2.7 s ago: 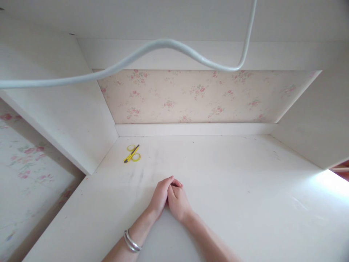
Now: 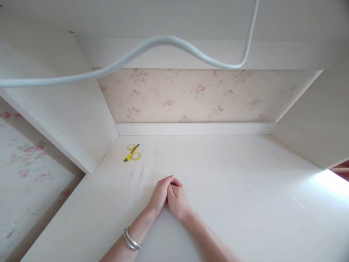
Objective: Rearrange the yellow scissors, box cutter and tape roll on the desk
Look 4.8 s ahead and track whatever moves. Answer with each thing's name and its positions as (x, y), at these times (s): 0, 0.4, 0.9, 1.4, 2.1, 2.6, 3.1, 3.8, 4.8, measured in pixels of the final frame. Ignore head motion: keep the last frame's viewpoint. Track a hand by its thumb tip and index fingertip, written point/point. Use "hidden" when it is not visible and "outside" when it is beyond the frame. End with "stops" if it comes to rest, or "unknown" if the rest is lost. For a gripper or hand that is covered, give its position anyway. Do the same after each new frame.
yellow box cutter: (132, 153) (132, 153) (132, 153) (132, 153) (132, 153) (133, 152) (136, 154) (180, 179) (182, 183)
yellow tape roll: (131, 147) (131, 147) (131, 147) (131, 147) (131, 147) (131, 147) (132, 151) (174, 177) (175, 178)
yellow tape roll: (136, 156) (136, 156) (136, 156) (136, 156) (136, 156) (136, 157) (141, 159) (193, 191) (191, 178)
left hand: (173, 177)/(181, 185) (173, 177)/(181, 185) (173, 177)/(181, 185) (173, 177)/(181, 185) (173, 176)/(181, 185) (135, 156)/(135, 150) (139, 158)/(138, 156) (187, 187)/(183, 182) (177, 186)/(175, 181)
right hand: (168, 184)/(164, 198) (168, 184)/(164, 199) (168, 184)/(164, 199) (168, 184)/(163, 198) (168, 183)/(163, 198) (164, 179)/(163, 196) (163, 181)/(163, 198) (193, 196)/(186, 186) (192, 184)/(189, 182)

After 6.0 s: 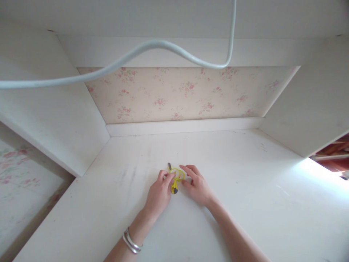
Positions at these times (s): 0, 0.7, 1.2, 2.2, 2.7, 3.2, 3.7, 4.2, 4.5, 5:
yellow tape roll: (174, 174) (182, 173) (179, 173) (180, 174) (181, 177) (182, 178) (183, 177) (211, 164) (224, 166) (225, 166)
yellow tape roll: (181, 175) (181, 175) (179, 176) (180, 177) (181, 179) (182, 180) (183, 180) (211, 167) (224, 168) (226, 169)
left hand: (171, 180)/(176, 176) (174, 182)/(174, 171) (174, 182)/(176, 174) (173, 182)/(176, 175) (173, 183)/(176, 175) (173, 183)/(176, 176) (174, 182)/(176, 176) (174, 183)/(176, 177) (174, 183)/(176, 177) (178, 176)/(172, 180)
right hand: (185, 180)/(180, 167) (184, 178)/(182, 174) (180, 181)/(179, 173) (185, 182)/(181, 176) (182, 185)/(180, 173) (181, 185)/(180, 171) (182, 184)/(181, 171) (208, 167)/(212, 158) (222, 168)/(228, 158) (177, 215)/(171, 216)

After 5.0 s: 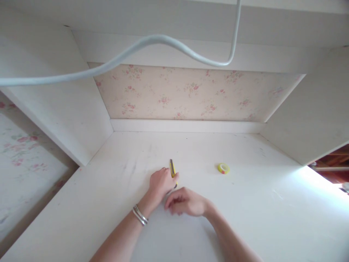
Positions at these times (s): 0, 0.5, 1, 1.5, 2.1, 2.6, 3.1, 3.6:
yellow box cutter: (173, 172) (211, 173) (217, 172) (212, 171) stops
left hand: (176, 173)/(170, 177) (214, 174)/(206, 173) (215, 167)/(209, 175) (166, 170)/(161, 183) (164, 167)/(163, 183) (164, 169)/(167, 184) stops
right hand: (172, 208)/(167, 209) (177, 246)/(164, 243) (177, 231)/(164, 230) (175, 172)/(177, 184) (166, 169)/(166, 182) stops

